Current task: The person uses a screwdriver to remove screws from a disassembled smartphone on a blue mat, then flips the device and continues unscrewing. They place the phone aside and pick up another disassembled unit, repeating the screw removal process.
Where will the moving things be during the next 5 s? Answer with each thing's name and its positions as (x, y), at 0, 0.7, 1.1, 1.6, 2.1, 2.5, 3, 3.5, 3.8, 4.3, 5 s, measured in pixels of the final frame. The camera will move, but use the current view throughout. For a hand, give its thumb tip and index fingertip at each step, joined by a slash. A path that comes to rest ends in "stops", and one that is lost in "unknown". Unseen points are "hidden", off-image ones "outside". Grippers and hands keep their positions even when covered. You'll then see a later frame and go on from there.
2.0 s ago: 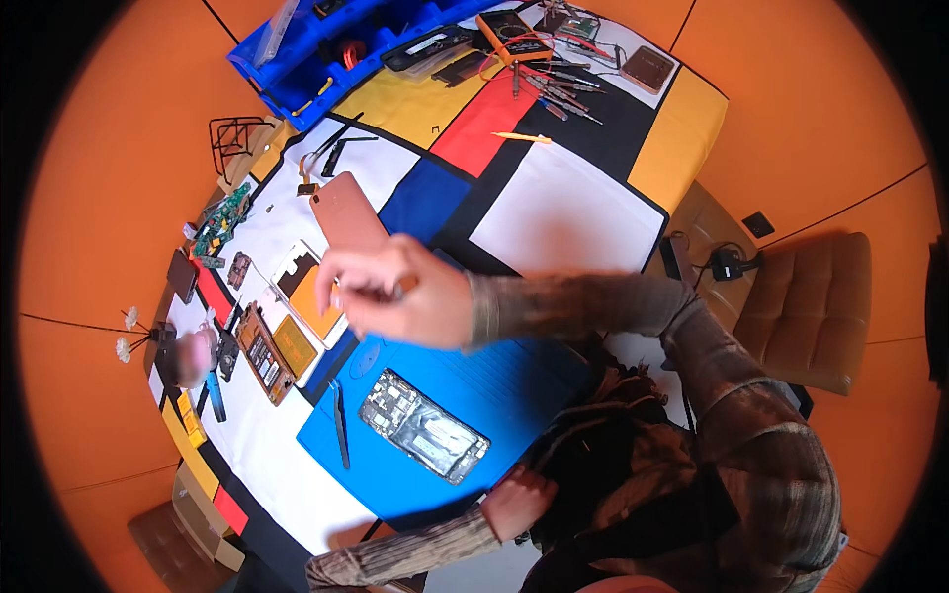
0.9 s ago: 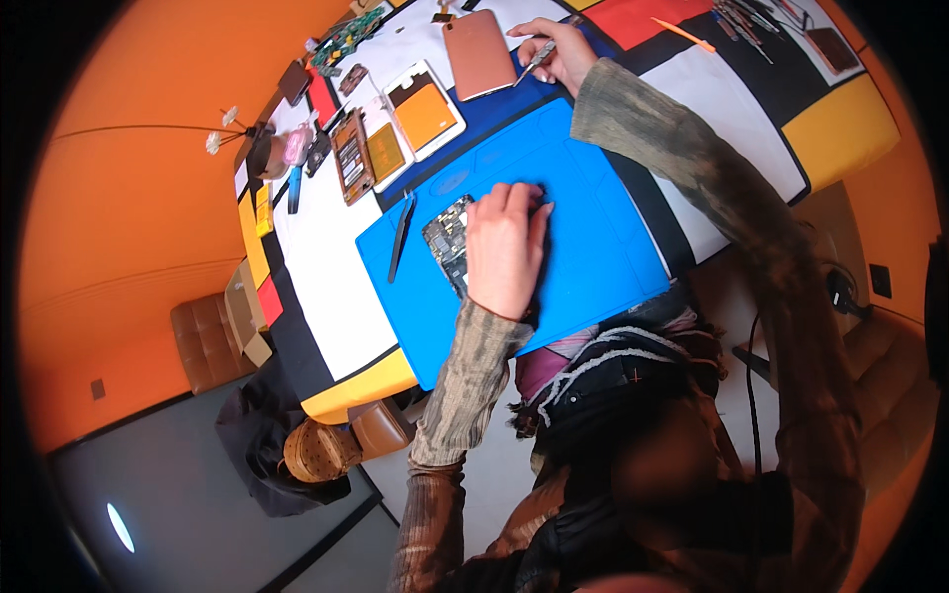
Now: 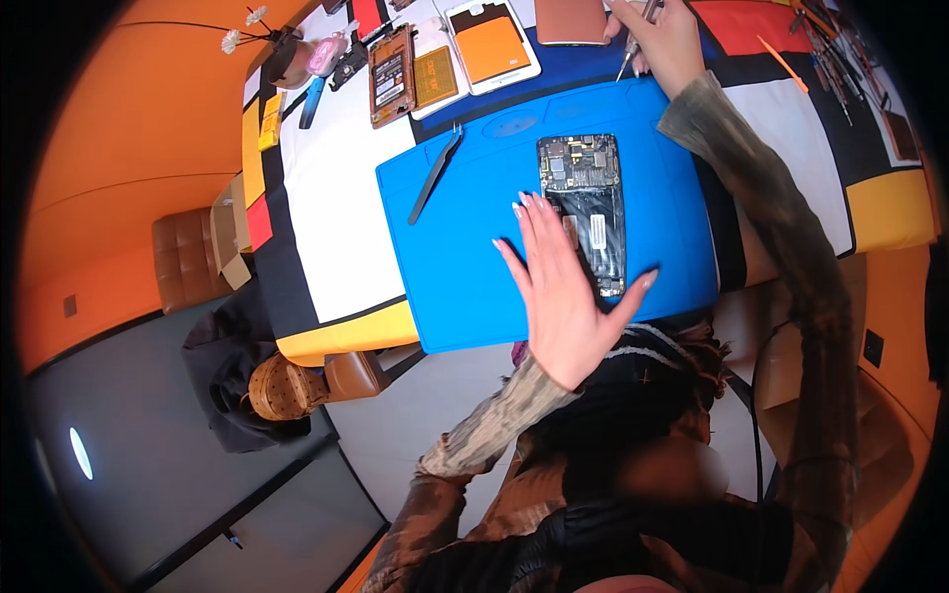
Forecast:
opened black smartphone with battery: (584, 215) (579, 216) (576, 209) (584, 210) (592, 213) (597, 215) (603, 217) (604, 216) (607, 225) stops
silver precision screwdriver: (638, 33) (597, 126) (613, 139) (594, 162) (596, 177) (597, 176) (597, 170) (603, 166) (609, 130) (596, 119) (599, 133)
left hand: (646, 271)/(542, 194) (552, 220)/(525, 224) (557, 216)/(535, 220) stops
right hand: outside (549, 145)/(580, 105) (568, 153)/(604, 126) (587, 161)/(590, 140) (601, 183)/(600, 167) (601, 177)/(611, 152) (607, 166)/(611, 133) (625, 151)/(615, 94) (625, 117)/(633, 70) (590, 113)/(623, 95) (587, 126)/(630, 110)

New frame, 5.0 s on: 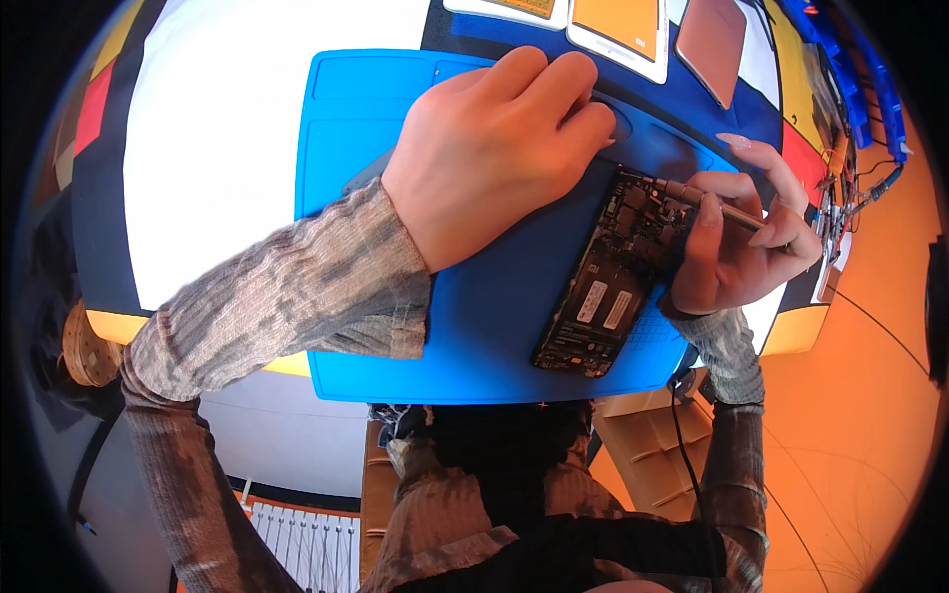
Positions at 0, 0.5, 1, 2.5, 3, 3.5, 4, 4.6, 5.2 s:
opened black smartphone with battery: (614, 276) (614, 276) (614, 276) (615, 275) (617, 272) (618, 268) (624, 276) (636, 275) (636, 275)
silver precision screwdriver: (709, 205) (712, 192) (711, 194) (718, 187) (717, 187) (712, 176) (731, 182) (706, 152) (726, 202)
left hand: (584, 134)/(579, 118) (557, 132)/(561, 122) (571, 116)/(571, 104) (575, 234)/(604, 190) (583, 244)/(598, 187) (581, 231)/(611, 190) (588, 228)/(621, 196) (571, 172)/(600, 141) (563, 144)/(564, 120)
right hand: (701, 186)/(763, 221) (682, 161)/(743, 226) (711, 163)/(775, 202) (703, 173)/(761, 197) (692, 167)/(759, 187) (702, 167)/(762, 182) (733, 164)/(785, 187) (705, 148)/(754, 146) (689, 189)/(744, 191)

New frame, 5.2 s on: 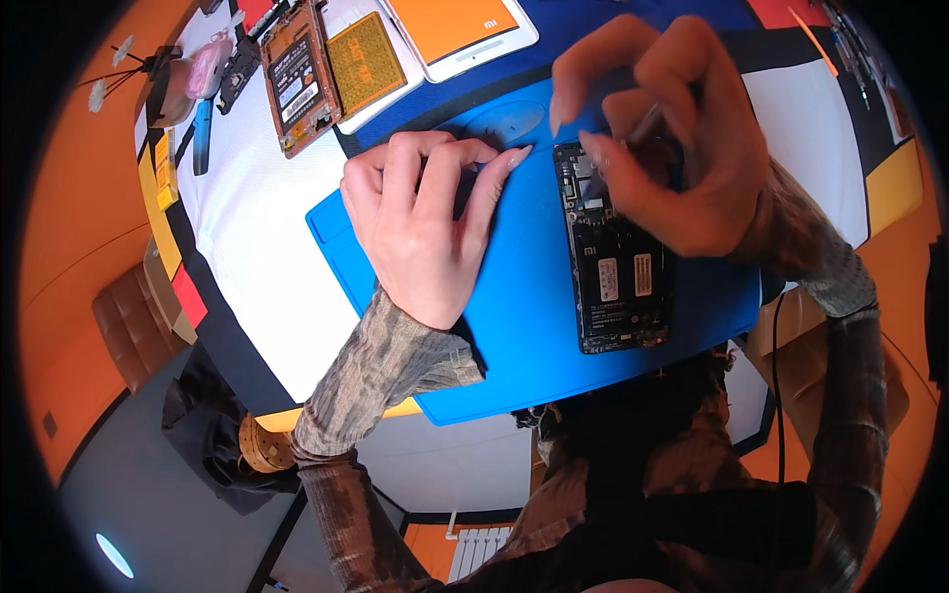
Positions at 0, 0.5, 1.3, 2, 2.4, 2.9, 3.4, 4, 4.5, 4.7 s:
silver precision screwdriver: (644, 127) (623, 146) (652, 246) (567, 148) (586, 154) (601, 146) (594, 144) (601, 125) (613, 133) (593, 131)
left hand: (503, 164)/(482, 152) (506, 163)/(484, 153) (505, 162)/(484, 155) (459, 116)/(434, 117) (468, 127)/(448, 121) (467, 128)/(435, 113) (474, 124)/(445, 115) (472, 129)/(465, 111) (556, 218)/(558, 153) (549, 212)/(551, 148)
right hand: (607, 138)/(641, 106) (594, 162)/(624, 140) (584, 224)/(642, 230) (545, 170)/(550, 152) (546, 184)/(557, 160) (559, 191)/(551, 162) (580, 172)/(571, 140) (585, 154)/(601, 117) (598, 167)/(603, 120) (586, 158)/(573, 111)

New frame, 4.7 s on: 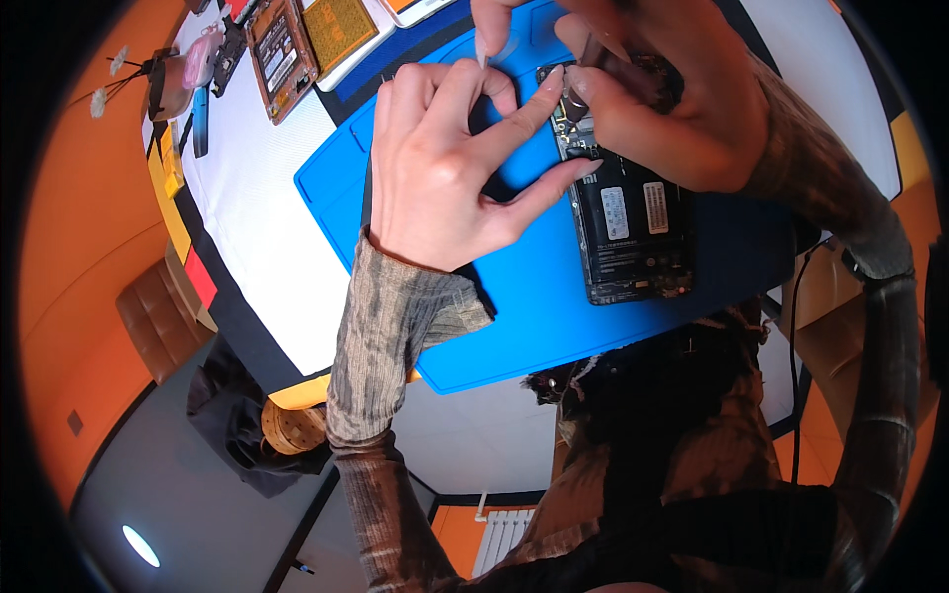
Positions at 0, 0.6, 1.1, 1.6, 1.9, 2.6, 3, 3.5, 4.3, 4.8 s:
opened black smartphone with battery: (626, 184) (623, 181) (606, 178) (605, 184) (613, 180) (631, 190) stops
silver precision screwdriver: (590, 56) (600, 61) (622, 66) (651, 97) (644, 97) (670, 52) outside outside outside outside
phone motherboard: (578, 122) (578, 122) (578, 122) (578, 122) (578, 122) (625, 106) (616, 106) (616, 106) outside outside
left hand: (561, 164)/(555, 93) (563, 159)/(555, 101) (562, 146)/(545, 98) (575, 131)/(545, 76) (573, 140)/(546, 80) (587, 152)/(567, 96) (507, 87)/(503, 76) (581, 150)/(541, 63) (430, 5)/outside (492, 134)/(509, 52)
right hand: (589, 90)/(562, 33) (586, 88)/(599, 41) (606, 96)/(650, 63) (633, 88)/(677, 84) (627, 87)/(663, 61) (677, 22)/outside unknown

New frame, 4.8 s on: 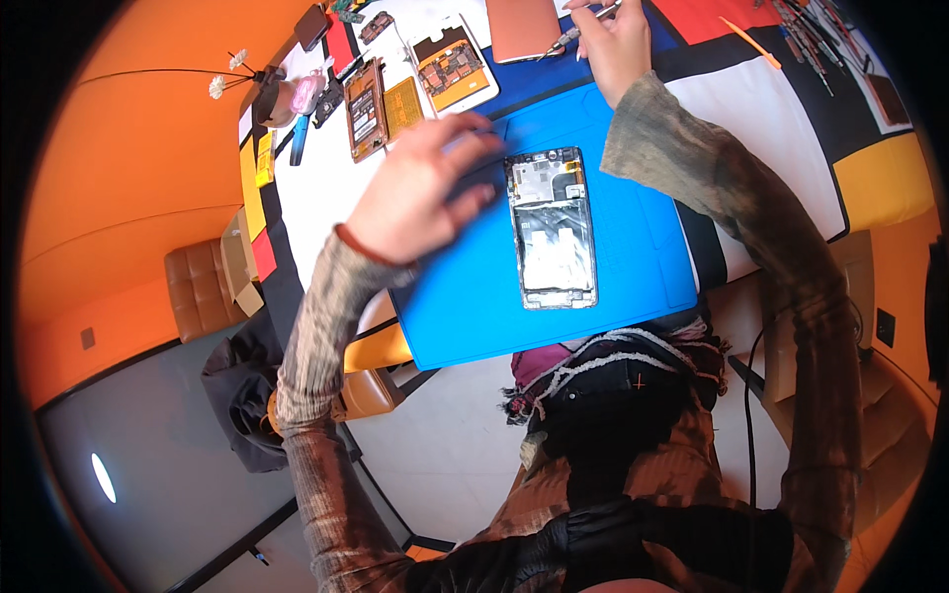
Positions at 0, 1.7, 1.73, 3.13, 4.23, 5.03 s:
opened black smartphone with battery: (552, 228) (565, 206) (566, 207) (589, 212) (542, 207) (542, 207)
silver precision screwdriver: (581, 30) (596, 134) (595, 134) (589, 142) (587, 83) (581, 83)
black curved tweezers: (407, 209) (407, 209) (407, 209) (407, 209) (403, 193) (518, 186)
left hand: (475, 190)/(489, 141) (605, 303)/(630, 228) (606, 305)/(631, 229) (620, 315)/(639, 232) (412, 206)/(394, 200) (510, 210)/(515, 177)
right hand: (573, 7)/outside (584, 124)/(625, 99) (584, 124)/(625, 98) (593, 137)/(609, 113) (590, 64)/(595, 50) (576, 74)/(591, 50)

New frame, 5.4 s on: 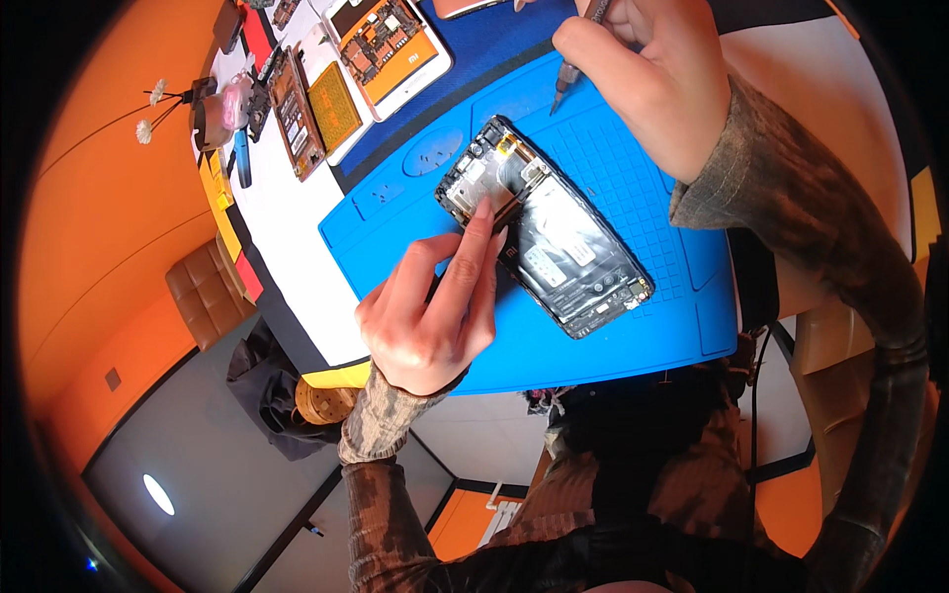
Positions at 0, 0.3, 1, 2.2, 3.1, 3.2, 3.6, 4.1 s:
opened black smartphone with battery: (546, 228) (546, 228) (546, 228) (546, 228) (546, 228) (546, 228) (552, 220) (557, 210)
silver precision screwdriver: (580, 47) (572, 49) (561, 63) (587, 28) (577, 37) (580, 34) (587, 11) (592, 9)
black curved tweezers: (504, 216) (501, 214) (502, 200) (345, 252) (291, 312) stops
left hand: (484, 245)/(490, 202) (490, 242)/(493, 199) (485, 232)/(487, 193) (367, 242)/(355, 216) (369, 275)/(343, 240) (440, 300)/(424, 236) (484, 264)/(561, 158) (490, 237)/(589, 142)
right hand: (567, 25)/outside (560, 22)/outside (547, 20)/outside (579, 27)/outside (570, 14)/outside (572, 9)/outside outside outside

